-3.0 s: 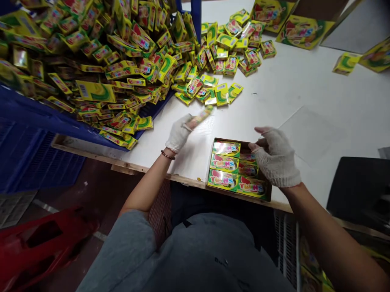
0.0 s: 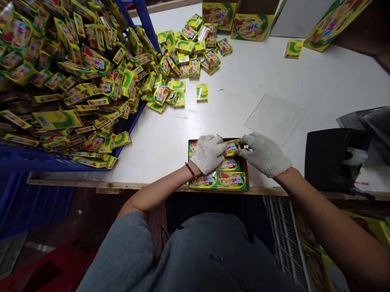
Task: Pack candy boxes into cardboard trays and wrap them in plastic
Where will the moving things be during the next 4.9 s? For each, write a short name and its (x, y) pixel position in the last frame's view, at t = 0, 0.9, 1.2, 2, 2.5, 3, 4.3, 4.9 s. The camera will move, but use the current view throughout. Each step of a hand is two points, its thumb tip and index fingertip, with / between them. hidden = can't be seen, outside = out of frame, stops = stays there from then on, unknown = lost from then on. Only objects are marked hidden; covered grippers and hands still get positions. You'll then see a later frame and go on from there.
yellow-green candy box: (172, 97) (172, 97) (172, 97) (172, 97) (195, 109) (229, 125) (223, 147) hidden
yellow-green candy box: (202, 92) (202, 92) (202, 92) (202, 92) (202, 92) (202, 92) (201, 91) (232, 142)
left hand: (225, 154)/(223, 153) (233, 184)/(223, 177) (235, 182)/(225, 176) (241, 166)/(234, 163) (174, 100)/(175, 95) (220, 136)/(232, 131) (207, 98)/(201, 89) (218, 129)/(220, 131)
right hand: (238, 148)/(237, 147) (236, 151)/(233, 149) (236, 145)/(232, 147) (242, 145)/(237, 146) (241, 146)/(231, 145) (238, 122)/(229, 124) (227, 160)/(225, 162) (242, 135)/(236, 136)

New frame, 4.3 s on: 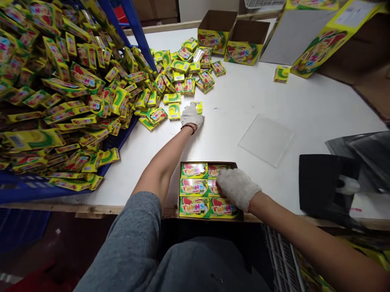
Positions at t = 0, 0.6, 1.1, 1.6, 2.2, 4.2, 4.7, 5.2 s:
yellow-green candy box: (197, 109) (228, 167) (227, 172) (224, 171) (222, 170) hidden hidden hidden
yellow-green candy box: (158, 115) (158, 115) (158, 115) (158, 115) (175, 114) (231, 166) (219, 175) (220, 172)
yellow-green candy box: (174, 111) (174, 111) (174, 111) (174, 111) (173, 120) (218, 174) (207, 171) (196, 169)
left hand: (203, 115)/(197, 107) (214, 154)/(216, 154) (227, 188)/(228, 179) unknown
right hand: (223, 184)/(221, 185) (239, 161)/(232, 160) (238, 160)/(230, 161) (239, 165)/(234, 171) (233, 158)/(228, 158) (238, 161)/(229, 149) (224, 167)/(223, 168) (231, 176)/(224, 168)

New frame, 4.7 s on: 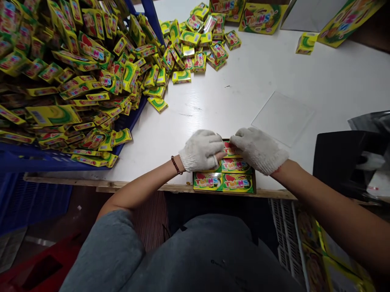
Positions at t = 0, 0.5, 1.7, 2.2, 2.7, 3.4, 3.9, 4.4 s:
yellow-green candy box: (218, 148) (207, 146) hidden (208, 149) stops
yellow-green candy box: (158, 103) (158, 103) (158, 103) (159, 99) (230, 167) (235, 166) hidden hidden
yellow-green candy box: (122, 136) (122, 136) (122, 136) (122, 136) (122, 136) (122, 136) (157, 139) (213, 144)
left hand: (227, 156)/(220, 156) (223, 163)/(217, 162) (234, 161)/(226, 156) (179, 98)/(173, 94) (221, 156)/(227, 155) (233, 210)/(226, 200) (135, 146)/(132, 135) (214, 146)/(202, 132)
right hand: (235, 145)/(233, 146) (241, 154)/(235, 146) (243, 155)/(241, 158) (241, 156)/(238, 157) (241, 156)/(229, 150) (236, 180)/(232, 162) (221, 176)/(221, 149) (246, 144)/(241, 122)

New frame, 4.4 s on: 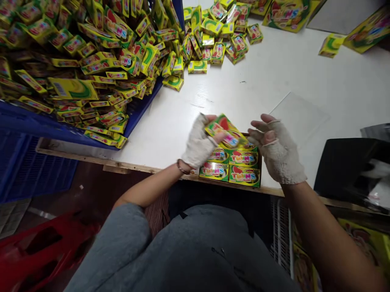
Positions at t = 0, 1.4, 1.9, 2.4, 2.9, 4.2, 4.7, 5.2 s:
yellow-green candy box: (225, 131) (216, 151) stops
yellow-green candy box: (173, 82) (192, 97) (248, 124) (240, 137) hidden hidden (246, 141) (246, 141)
yellow-green candy box: (177, 67) (177, 67) (177, 67) (177, 67) (176, 64) (220, 147) (211, 172) (212, 171)
yellow-green candy box: hidden hidden hidden hidden hidden hidden (144, 88) (167, 88)
left hand: (226, 133)/(214, 120) (195, 101)/(190, 98) (239, 123)/(240, 115) (234, 142)/(233, 145) (189, 94)/(190, 84) (218, 155)/(207, 145) (155, 105)/(152, 96) (167, 98)/(164, 89)
right hand: (257, 135)/(254, 114) (241, 154)/(242, 131) (247, 121)/(240, 118) (239, 137)/(235, 132) (224, 151)/(227, 133) (225, 139)/(220, 139) (212, 169)/(206, 164) (205, 178)/(202, 161)

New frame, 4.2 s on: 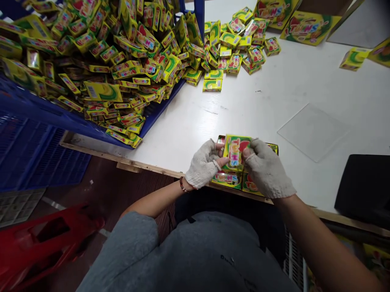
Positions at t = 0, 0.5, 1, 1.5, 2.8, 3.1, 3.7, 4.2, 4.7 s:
yellow-green candy box: (236, 152) (223, 177) (224, 176) (224, 176) hidden hidden hidden hidden hidden
yellow-green candy box: hidden (164, 92) (186, 93) (237, 149) (235, 178) (235, 177) (236, 176) (237, 177) (229, 174)
left hand: (235, 160)/(222, 150) (172, 108)/(170, 100) (185, 103)/(183, 93) (226, 154)/(224, 149) (235, 189)/(234, 180) (231, 182)/(239, 171) (238, 189)/(235, 174) (235, 185)/(233, 181) (236, 188)/(236, 184)
right hand: (242, 145)/(236, 145) (224, 174)/(218, 169) (216, 183)/(214, 165) (251, 140)/(246, 131) (243, 183)/(235, 175) (255, 179)/(246, 178) (243, 185)/(239, 181) (245, 186)/(235, 182) (239, 159)/(233, 151)

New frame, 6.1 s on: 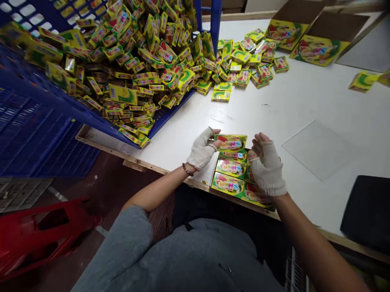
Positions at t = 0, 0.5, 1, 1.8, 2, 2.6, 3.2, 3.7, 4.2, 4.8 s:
clear plastic lid: (318, 149) (318, 149) (318, 149) (318, 145) (322, 144) (247, 166) (244, 170) (243, 169) (243, 166) (244, 164)
yellow-green candy box: (230, 143) (232, 151) (231, 153) hidden hidden hidden hidden hidden hidden hidden
left hand: (218, 141)/(218, 131) (224, 145)/(228, 140) (226, 147)/(228, 144) (251, 174)/(252, 154) (251, 171)/(252, 151) (270, 159)/(270, 140) (274, 172)/(278, 161) (275, 180)/(279, 158) (274, 189)/(280, 159) (276, 185)/(280, 157)

